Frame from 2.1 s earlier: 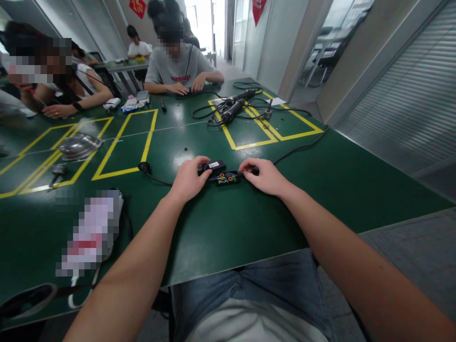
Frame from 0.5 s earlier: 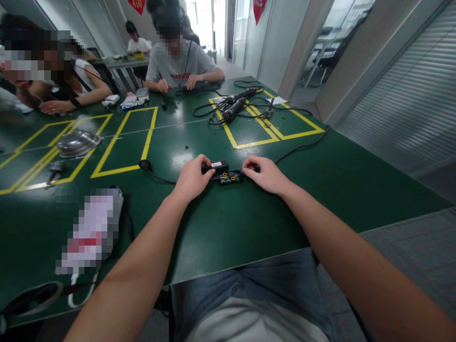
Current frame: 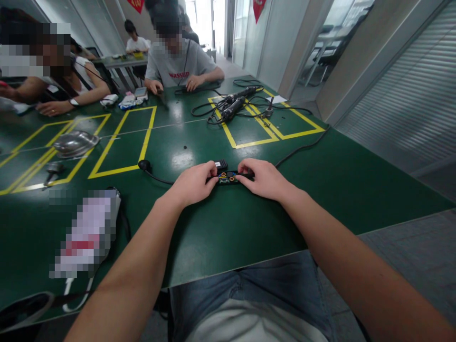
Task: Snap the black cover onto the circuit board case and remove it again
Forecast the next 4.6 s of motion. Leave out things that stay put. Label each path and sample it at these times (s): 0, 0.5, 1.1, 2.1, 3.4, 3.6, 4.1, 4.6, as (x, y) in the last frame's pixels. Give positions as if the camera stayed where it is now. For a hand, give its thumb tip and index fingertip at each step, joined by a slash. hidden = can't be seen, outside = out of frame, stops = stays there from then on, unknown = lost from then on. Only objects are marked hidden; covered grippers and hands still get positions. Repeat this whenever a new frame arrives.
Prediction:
black cover with white label: (219, 165) (219, 165) (219, 165) (226, 176) stops
left hand: (215, 180)/(215, 178) (209, 179)/(212, 179) (211, 178)/(211, 181) (220, 182)/(224, 174) stops

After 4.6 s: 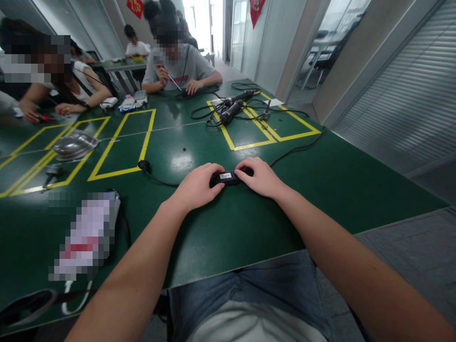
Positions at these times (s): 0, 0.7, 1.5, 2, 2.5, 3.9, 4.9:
black cover with white label: (225, 177) (226, 176) (215, 166) (215, 166) (215, 166) (223, 174) (223, 175)
left hand: (221, 185)/(224, 176) (221, 185)/(225, 176) (213, 181)/(213, 181) (210, 180)/(211, 180) (211, 181)/(214, 183) (217, 179)/(221, 171) (220, 182)/(224, 173)
right hand: (234, 172)/(234, 175) (234, 172)/(234, 176) (236, 179)/(238, 178) (239, 175)/(238, 177) (241, 177)/(240, 180) (236, 170)/(231, 173) (230, 172)/(227, 173)

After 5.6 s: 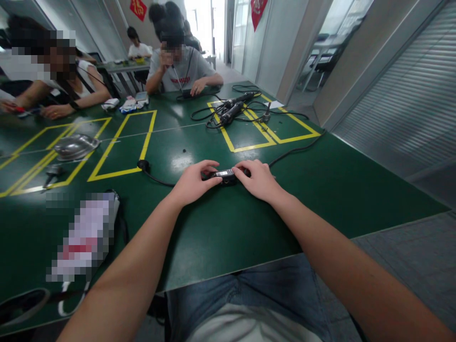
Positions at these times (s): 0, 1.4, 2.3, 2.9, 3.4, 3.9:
black cover with white label: (223, 174) (213, 165) (213, 165) (223, 171) (224, 176) (223, 176)
left hand: (219, 179)/(218, 169) (207, 181)/(210, 181) (206, 174)/(207, 174) (212, 177)/(216, 164) (216, 184)/(220, 176) (217, 185)/(220, 176)
right hand: (231, 170)/(232, 174) (240, 177)/(236, 178) (238, 178)/(234, 179) (238, 177)/(231, 168) (231, 179)/(226, 171) (231, 179)/(226, 172)

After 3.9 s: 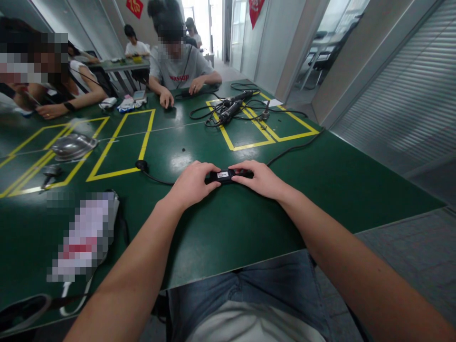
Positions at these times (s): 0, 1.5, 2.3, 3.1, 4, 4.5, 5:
black cover with white label: (223, 175) (213, 162) (213, 162) (225, 172) (225, 175) (212, 165) (216, 164)
left hand: (217, 184)/(220, 174) (213, 179)/(212, 179) (208, 179)/(211, 181) (216, 179)/(222, 168) (219, 184)/(224, 173) (206, 171)/(206, 169) (213, 181)/(212, 180)
right hand: (231, 178)/(226, 171) (235, 176)/(234, 176) (237, 175)/(235, 177) (238, 169)/(232, 169) (234, 173)/(230, 171) (236, 176)/(237, 177) (235, 177)/(239, 178)

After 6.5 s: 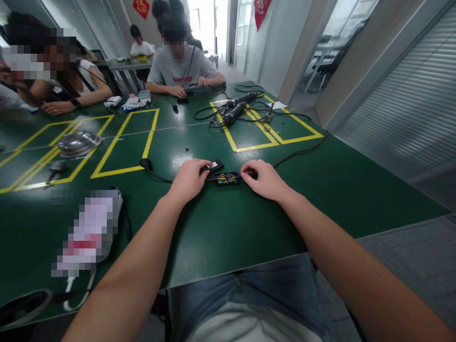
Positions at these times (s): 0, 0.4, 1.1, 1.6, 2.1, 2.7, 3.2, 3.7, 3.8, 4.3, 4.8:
black cover with white label: (214, 165) (210, 165) (226, 176) stops
left hand: (207, 171)/(213, 167) (207, 171)/(209, 166) (222, 181)/(230, 176) stops

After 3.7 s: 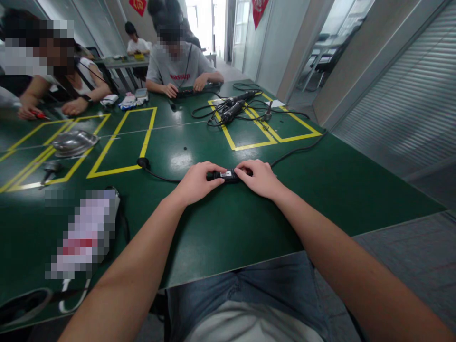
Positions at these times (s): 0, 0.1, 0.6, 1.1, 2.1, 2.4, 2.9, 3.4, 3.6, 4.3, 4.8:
black cover with white label: (225, 175) (225, 175) (225, 175) (225, 175) (216, 167) (216, 167) (216, 167) (216, 167) (216, 167) (216, 166) (218, 163)
left hand: (221, 180)/(227, 173) (221, 180)/(227, 173) (221, 180)/(227, 173) (222, 180)/(227, 173) (209, 170)/(211, 170) (211, 179)/(212, 179) (213, 178)/(213, 179) (210, 178)/(213, 180) (210, 179)/(213, 179) (208, 170)/(214, 166) (211, 170)/(214, 160)
right hand: (234, 170)/(234, 174) (233, 171)/(234, 174) (233, 170)/(233, 174) (234, 170)/(234, 175) (237, 177)/(237, 177) (238, 178)/(238, 177) (238, 176)/(236, 177) (242, 175)/(238, 177) (242, 175)/(239, 177) (240, 176)/(240, 178) (242, 172)/(237, 172)

